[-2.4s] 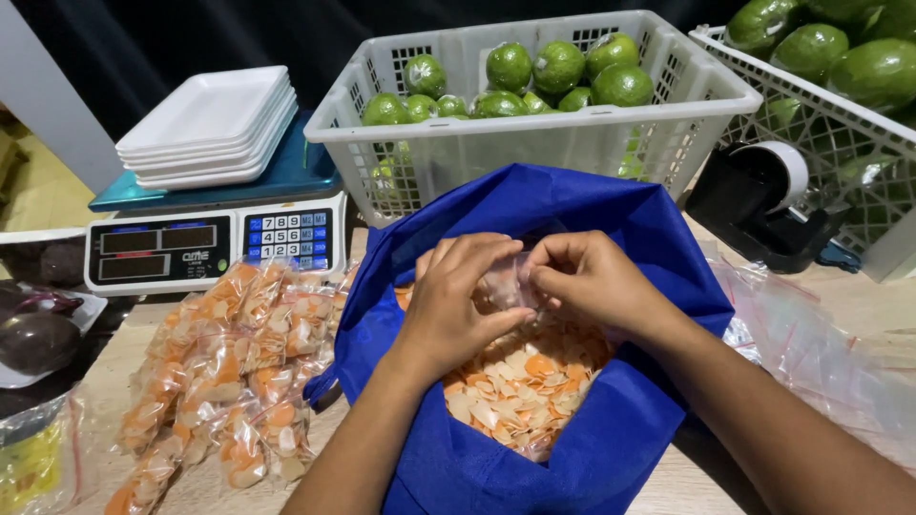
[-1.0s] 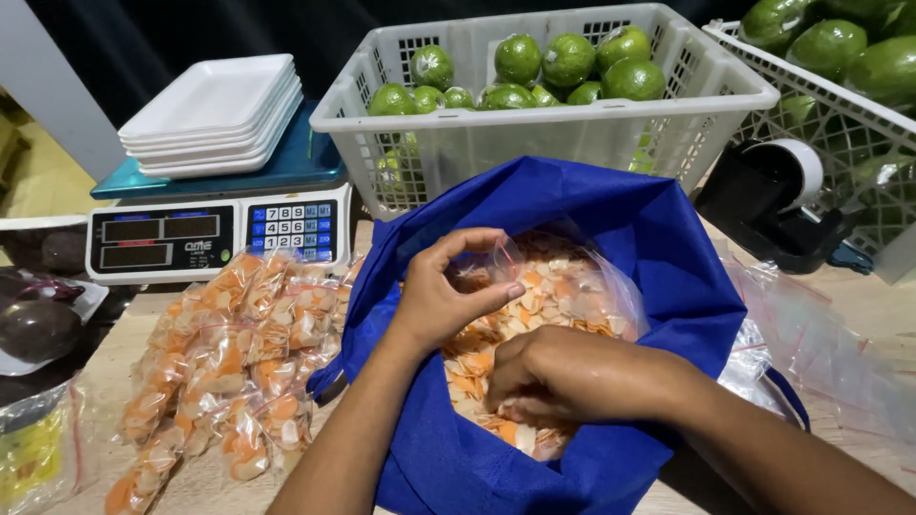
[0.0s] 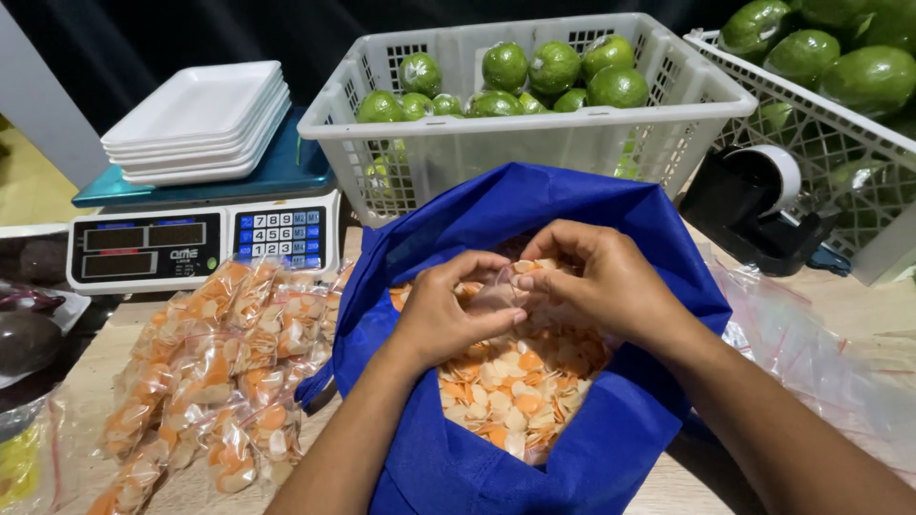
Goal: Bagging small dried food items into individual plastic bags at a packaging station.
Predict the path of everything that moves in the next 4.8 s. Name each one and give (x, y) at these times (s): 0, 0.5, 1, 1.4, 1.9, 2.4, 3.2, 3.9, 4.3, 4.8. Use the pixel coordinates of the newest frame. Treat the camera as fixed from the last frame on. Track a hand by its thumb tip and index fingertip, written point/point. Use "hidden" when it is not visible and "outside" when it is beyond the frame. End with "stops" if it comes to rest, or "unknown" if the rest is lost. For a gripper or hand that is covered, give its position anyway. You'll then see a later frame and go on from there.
small clear plastic bag of dried chips: (494, 292) (491, 290) (494, 293) (498, 292) (500, 288) (498, 291) (496, 282) (487, 301) (473, 295) (493, 282)
left hand: (521, 320)/(513, 266) (520, 312)/(508, 261) (521, 317)/(507, 263) (524, 318)/(508, 268) (526, 316)/(507, 265) (526, 316)/(508, 270) (488, 252)/(491, 240) (492, 258)/(490, 240) (464, 245)/(471, 237) (520, 310)/(504, 240)
right hand: (527, 282)/(521, 262) (527, 281)/(521, 264) (523, 282)/(526, 272) (536, 277)/(527, 274) (543, 275)/(517, 255) (543, 272)/(524, 254) (550, 264)/(513, 250) (500, 307)/(502, 268) (493, 352)/(486, 325) (530, 278)/(528, 281)

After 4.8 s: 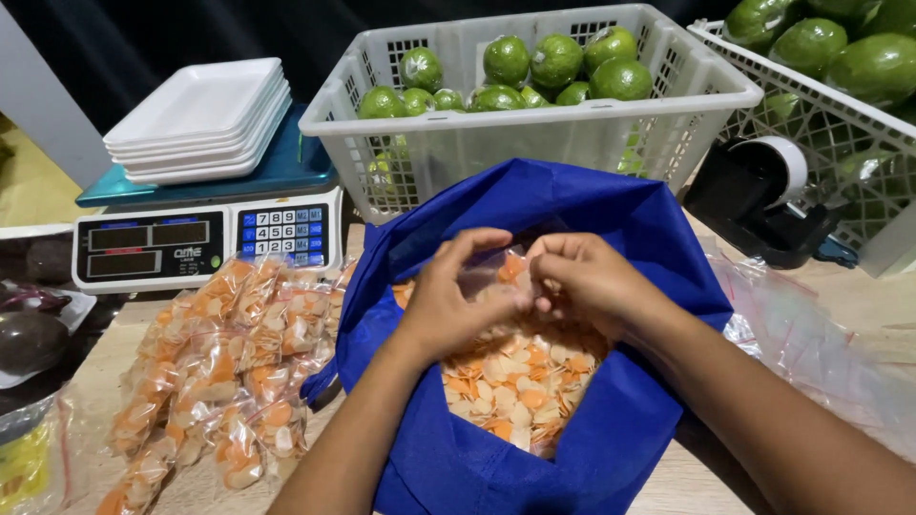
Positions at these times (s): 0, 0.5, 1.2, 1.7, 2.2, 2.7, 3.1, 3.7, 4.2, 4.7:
small clear plastic bag of dried chips: (497, 278) (500, 283) (482, 264) (473, 260) (490, 275) (502, 289) (501, 290) (496, 288) (478, 264) (484, 272)
left hand: (524, 306)/(507, 236) (537, 312)/(514, 255) (512, 275)/(496, 233) (500, 263)/(485, 229) (515, 292)/(509, 250) (536, 311)/(529, 274) (539, 310)/(530, 273) (527, 298)/(521, 263) (507, 271)/(493, 248) (504, 282)/(503, 248)
right hand: (533, 274)/(532, 277) (522, 267)/(530, 281) (525, 259)/(525, 273) (513, 417)/(514, 399) (528, 262)/(524, 251) (525, 251)/(521, 236) (520, 266)/(514, 252) (529, 256)/(519, 245) (542, 428)/(495, 407) (516, 299)/(500, 290)

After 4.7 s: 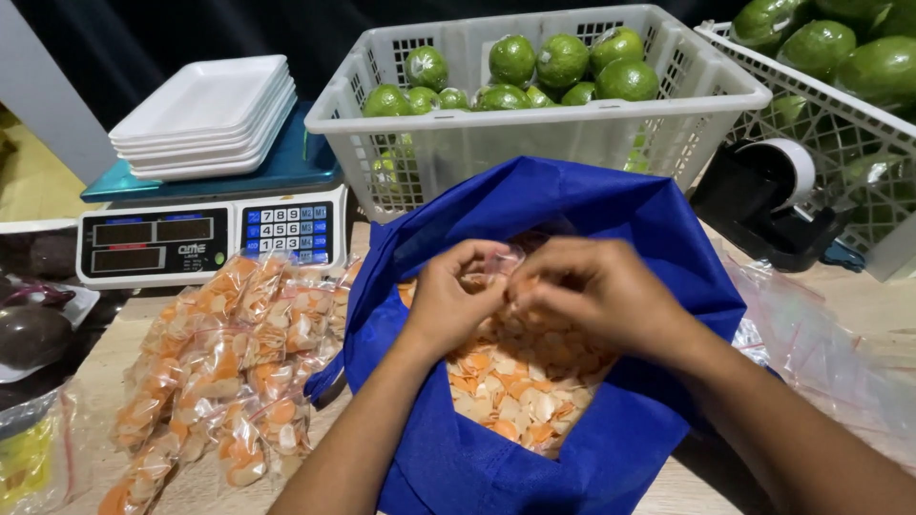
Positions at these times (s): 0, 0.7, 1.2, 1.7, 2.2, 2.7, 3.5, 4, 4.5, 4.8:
small clear plastic bag of dried chips: (490, 270) (508, 295) (506, 295) (508, 295) (508, 293) (496, 277) (504, 290) stops
left hand: (509, 281)/(509, 247) (546, 313)/(538, 278) (549, 315)/(540, 279) (547, 319)/(538, 281) (544, 314)/(538, 276) (513, 285)/(508, 253) (541, 311)/(537, 268) (541, 315)/(534, 269) (539, 317)/(535, 276) (539, 311)/(530, 268)
right hand: (522, 298)/(507, 289) (526, 267)/(517, 248) (529, 268)/(521, 249) (528, 275)/(522, 257) (536, 250)/(526, 241) (533, 407)/(548, 375) (533, 272)/(527, 257) (538, 281)/(528, 269) (526, 287)/(521, 281) (542, 270)/(523, 255)

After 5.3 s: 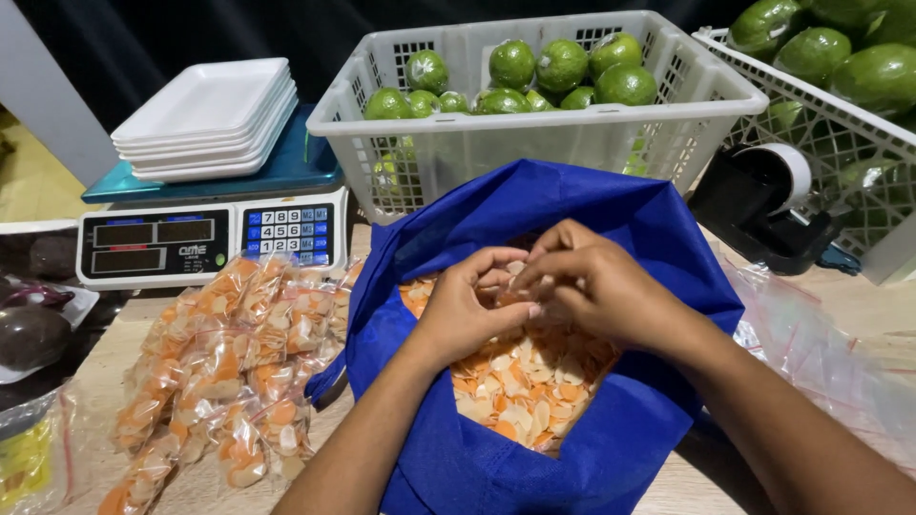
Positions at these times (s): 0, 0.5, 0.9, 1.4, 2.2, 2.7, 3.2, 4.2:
small clear plastic bag of dried chips: (504, 288) (501, 287) (512, 290) (512, 283) (506, 292) (496, 314) (502, 305) (510, 305)
left hand: (539, 312)/(532, 255) (538, 319)/(530, 244) (539, 323)/(530, 248) (523, 305)/(519, 244) (530, 307)/(521, 262) (529, 331)/(533, 302) (526, 319)/(525, 282) (546, 342)/(543, 277)
right hand: (539, 295)/(515, 289) (538, 309)/(515, 302) (548, 296)/(522, 278) (545, 312)/(542, 294) (545, 292)/(541, 282) (532, 298)/(529, 290) (537, 280)/(538, 268) (538, 281)/(531, 266)

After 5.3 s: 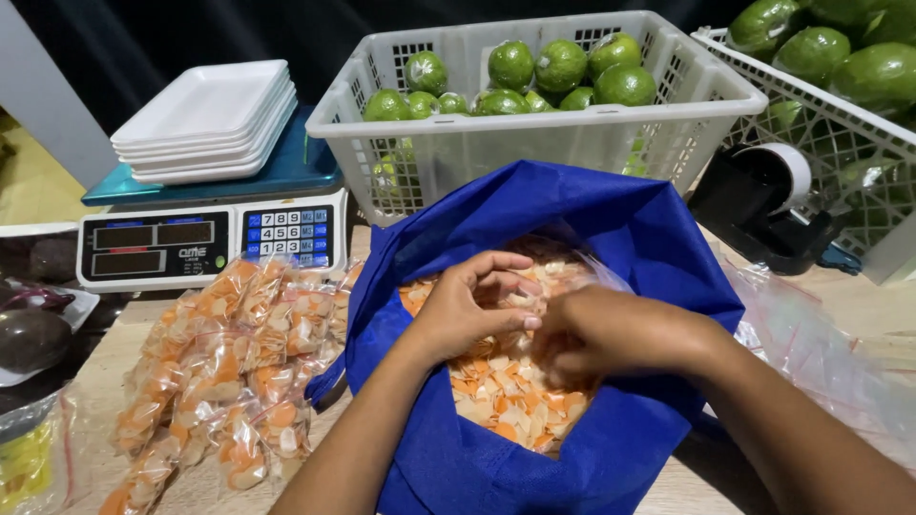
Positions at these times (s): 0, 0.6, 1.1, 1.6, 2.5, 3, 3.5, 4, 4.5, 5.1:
small clear plastic bag of dried chips: (511, 300) (509, 297) (508, 300) (511, 300) (506, 294) (517, 276) (523, 271) (531, 282) (525, 282) (316, 316)
left hand: (540, 329)/(534, 265) (541, 333)/(538, 263) (542, 333)/(539, 264) (541, 333)/(538, 263) (532, 324)/(516, 288) (537, 318)/(526, 280) (526, 324)/(529, 301) (526, 283)/(526, 278) (533, 292)/(526, 283) (341, 333)/(320, 296)
right hand: (552, 376)/(545, 367) (541, 283)/(533, 278) (533, 293)/(529, 291) (552, 292)/(535, 293) (530, 289)/(526, 282) (546, 265)/(540, 258) (549, 247)/(546, 243) (551, 248)/(547, 246) (553, 247)/(550, 232) (556, 247)/(547, 226)

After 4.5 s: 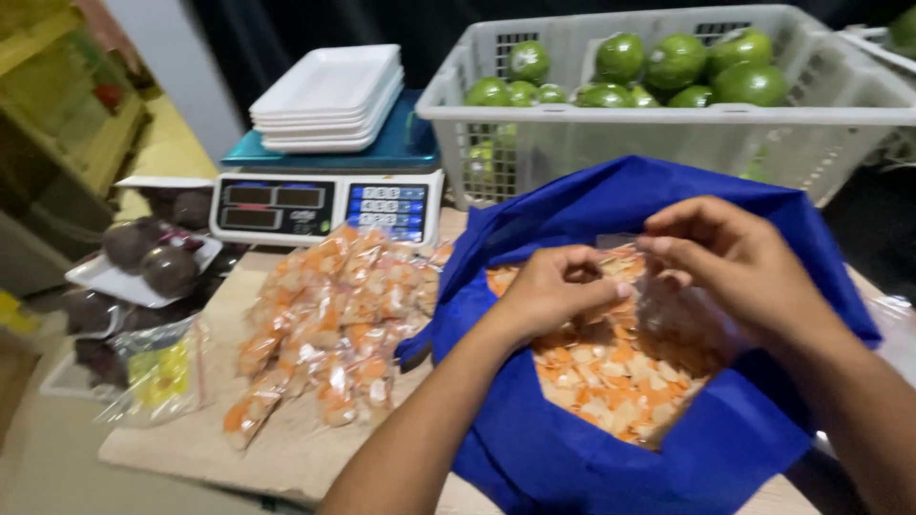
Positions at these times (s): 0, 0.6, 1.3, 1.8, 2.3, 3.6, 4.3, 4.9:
small clear plastic bag of dried chips: (615, 279) (420, 281) (378, 402) stops
left hand: (626, 289)/(617, 279) (444, 299)/(429, 263) (342, 339)/(322, 319) (372, 380)/(382, 379) (740, 498)/outside (600, 274)/(598, 269) (617, 281)/(612, 273) (613, 277)/(613, 269)
right hand: (654, 246)/(652, 230) (656, 247)/(648, 225) (652, 257)/(640, 236) (656, 254)/(650, 245) (651, 275)/(644, 265) (630, 266)/(621, 260) (622, 265)/(613, 270) (622, 261)/(610, 263)

